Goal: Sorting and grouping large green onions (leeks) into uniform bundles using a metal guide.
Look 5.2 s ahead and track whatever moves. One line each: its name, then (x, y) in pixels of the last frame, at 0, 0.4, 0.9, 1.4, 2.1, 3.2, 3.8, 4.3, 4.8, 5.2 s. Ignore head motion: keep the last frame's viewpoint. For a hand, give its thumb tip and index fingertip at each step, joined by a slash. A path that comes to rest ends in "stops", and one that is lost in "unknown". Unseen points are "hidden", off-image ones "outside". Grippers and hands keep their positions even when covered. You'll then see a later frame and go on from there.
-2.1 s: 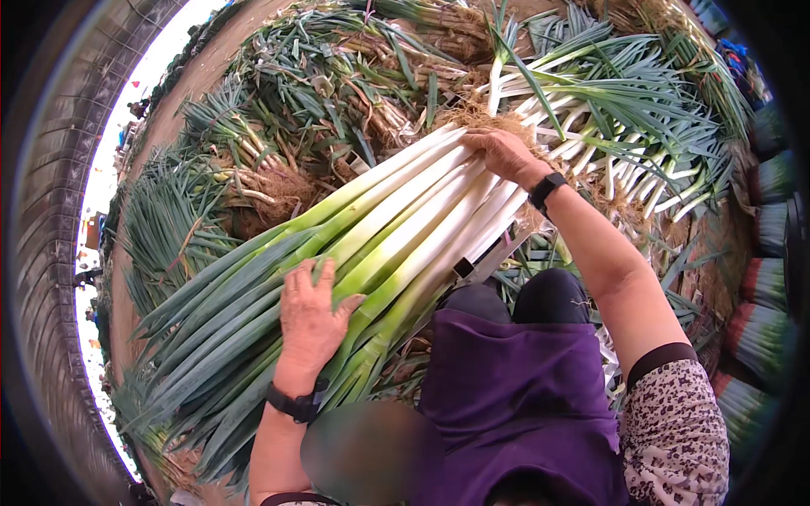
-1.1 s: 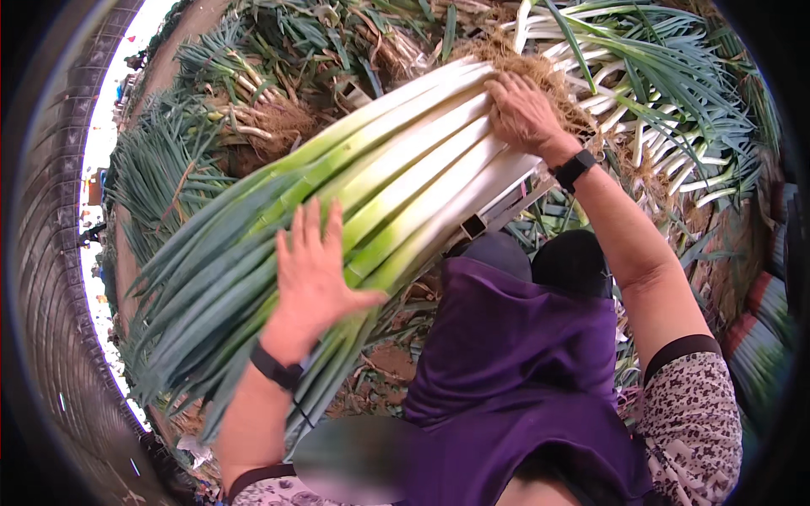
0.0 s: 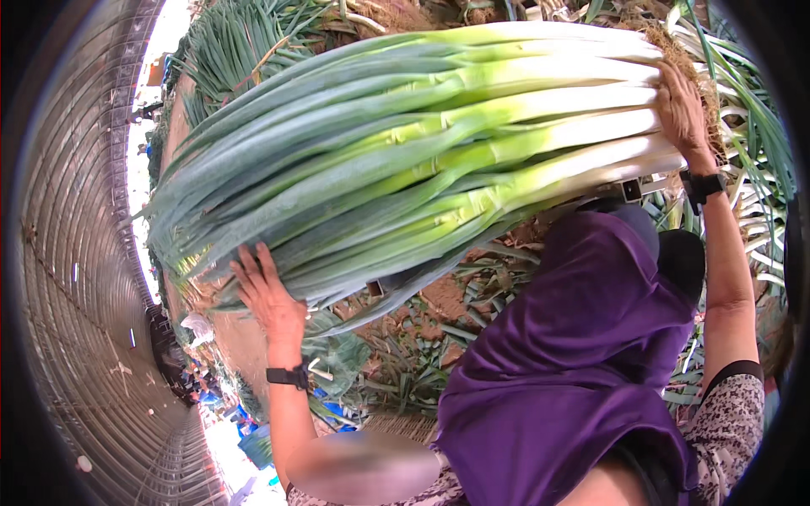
large green onion with a thick white stalk: hidden hidden hidden hidden hidden hidden (785, 244) (781, 238) (769, 267) (770, 293)
left hand: (298, 290)/(255, 246) (369, 240)/(311, 186) (504, 142)/(449, 58) (509, 142)/(468, 74) (486, 72)/(457, 54) (448, 72)/(451, 48) (663, 220)/(655, 228) (724, 263)/(712, 270) (715, 268)/(709, 272) (683, 285)/(679, 279)
right hand: (662, 86)/(660, 63) (650, 86)/(654, 65) (654, 93)/(656, 72) (656, 111)/(661, 80) (638, 72)/(644, 47) (625, 95)/(628, 61) (675, 309)/(670, 313) (739, 243)/(742, 245) (688, 293)/(695, 286) (701, 311)/(696, 312)

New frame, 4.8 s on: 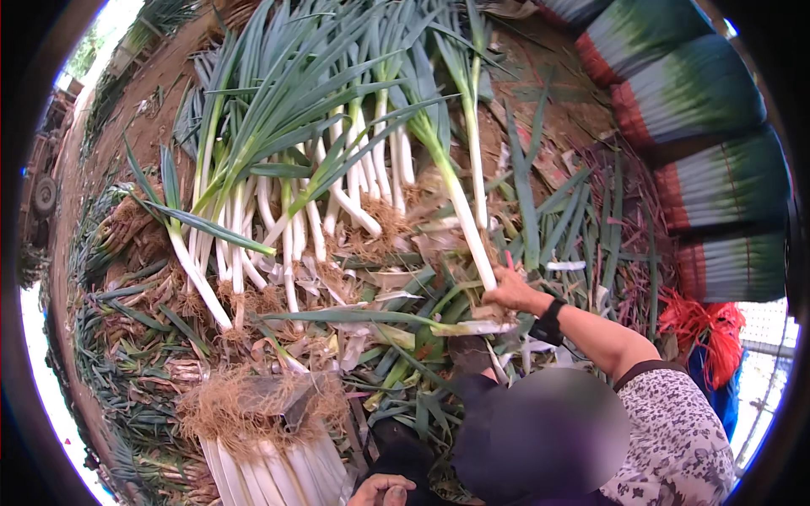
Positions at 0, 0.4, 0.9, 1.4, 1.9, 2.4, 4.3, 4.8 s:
large green onion with a thick white stalk: (444, 167) (482, 183) (687, 442) (595, 458) (461, 475) outside outside outside
left hand: (402, 483)/(408, 484) (424, 495)/(423, 484) (566, 304)/(541, 309) (495, 482)/(543, 424) outside outside outside outside
right hand: (484, 298)/(478, 275) (507, 287)/(509, 284) (640, 458)/(638, 446) (552, 429)/(556, 412) (636, 385)/(644, 367) (591, 450)/(594, 446) (586, 426)/(587, 420) (610, 401)/(613, 390)

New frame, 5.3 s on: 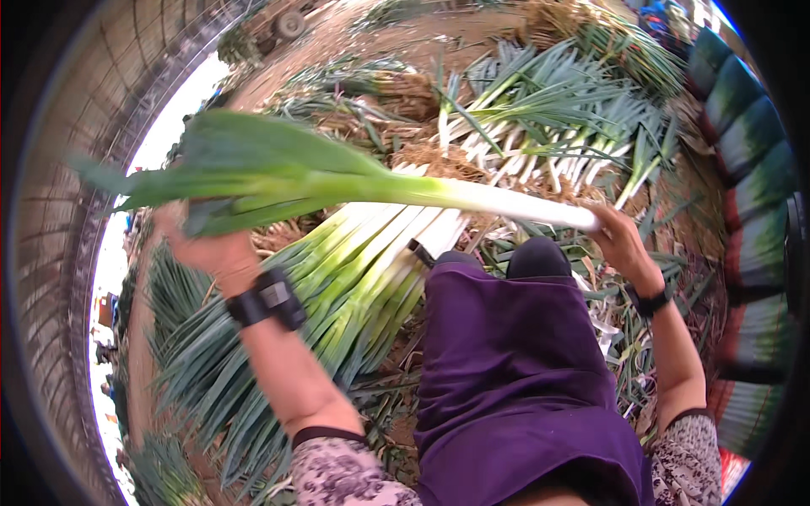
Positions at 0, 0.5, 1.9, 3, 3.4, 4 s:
large green onion with a thick white stalk: (386, 188) (312, 257) (326, 249) (323, 252) (318, 252) (325, 251)
left hand: (158, 220)/(182, 176) (207, 338)/(219, 326) (305, 268)/(294, 258) (315, 266)/(303, 247) (310, 266)/(302, 258) (314, 269)/(301, 264)
right hand: (590, 236)/(583, 211) (431, 175)/(418, 170) (420, 171)/(410, 173) (430, 166)/(409, 166) (424, 172)/(411, 168) (415, 178)/(410, 169)

